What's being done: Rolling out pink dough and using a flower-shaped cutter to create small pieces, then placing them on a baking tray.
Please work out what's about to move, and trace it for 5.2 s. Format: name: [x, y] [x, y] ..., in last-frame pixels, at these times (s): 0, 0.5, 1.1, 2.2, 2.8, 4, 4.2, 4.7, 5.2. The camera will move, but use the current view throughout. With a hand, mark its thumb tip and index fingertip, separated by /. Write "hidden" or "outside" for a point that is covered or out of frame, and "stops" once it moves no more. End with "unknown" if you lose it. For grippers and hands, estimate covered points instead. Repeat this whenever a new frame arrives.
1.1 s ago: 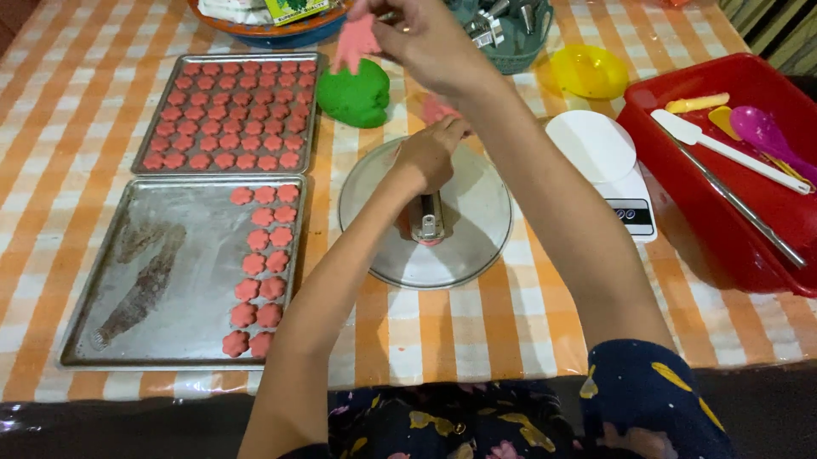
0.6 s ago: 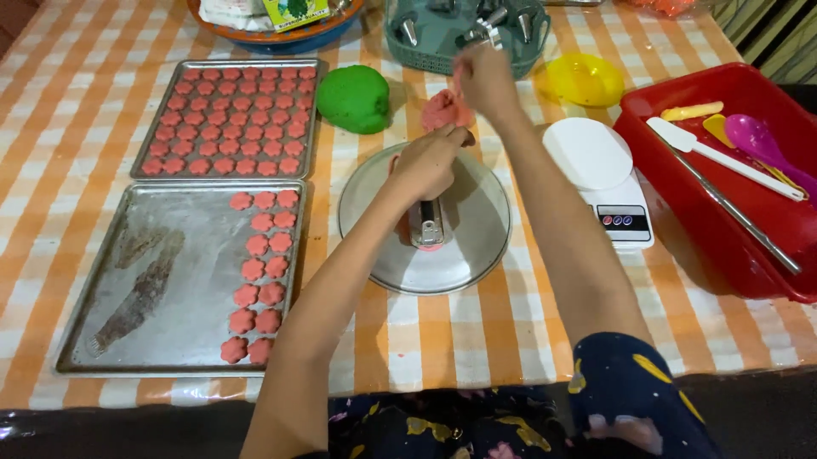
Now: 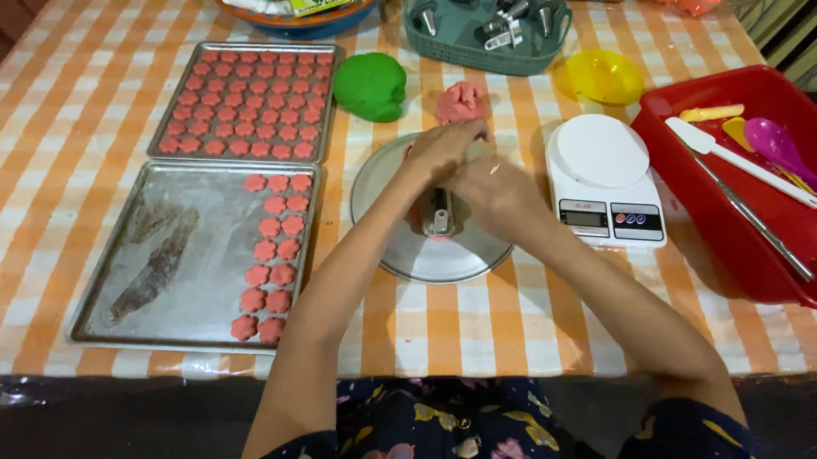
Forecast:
metal flower cutter with black handle: [438, 205] [434, 193] [437, 191] [436, 179] [439, 191] [436, 190] [437, 192] [518, 79] [531, 113]
pink dough scrap strip: [416, 214] [416, 214] [415, 196] [495, 246] [494, 89] hidden hidden hidden hidden
left hand: [460, 160]/[486, 144] [453, 125]/[476, 110] [400, 165]/[404, 167] [469, 250]/[471, 254] [494, 34]/[489, 57] [429, 260]/[399, 185] [428, 267]/[397, 187] [420, 269]/[399, 182] [417, 208]/[406, 171]
right hand: [471, 180]/[461, 184] [461, 201]/[430, 195] [460, 199]/[429, 192] [457, 201]/[430, 191] [455, 199]/[434, 196] [429, 164]/[438, 134] [423, 168]/[432, 137] [511, 26]/[504, 37] [525, 92]/[537, 76]

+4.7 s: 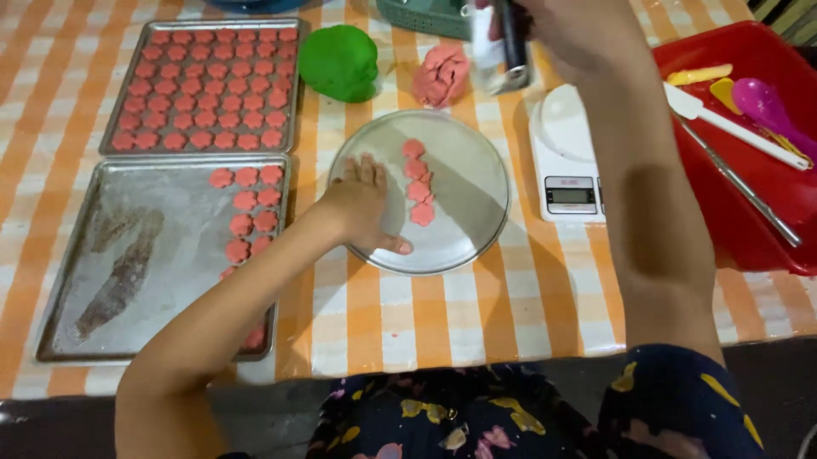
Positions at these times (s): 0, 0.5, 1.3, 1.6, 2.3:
metal flower cutter with black handle: [502, 42] [517, 80] [499, 80] stops
pink flower-shaped dough piece: [412, 149] [412, 149] [414, 154] [415, 156] [211, 193]
left hand: [408, 254]/[380, 163] [401, 191]/[387, 150] [414, 167]/[420, 155] [407, 157]/[417, 148] [205, 196]/[208, 180]
right hand: outside [510, 57]/[522, 38] [460, 190]/[445, 179] stops

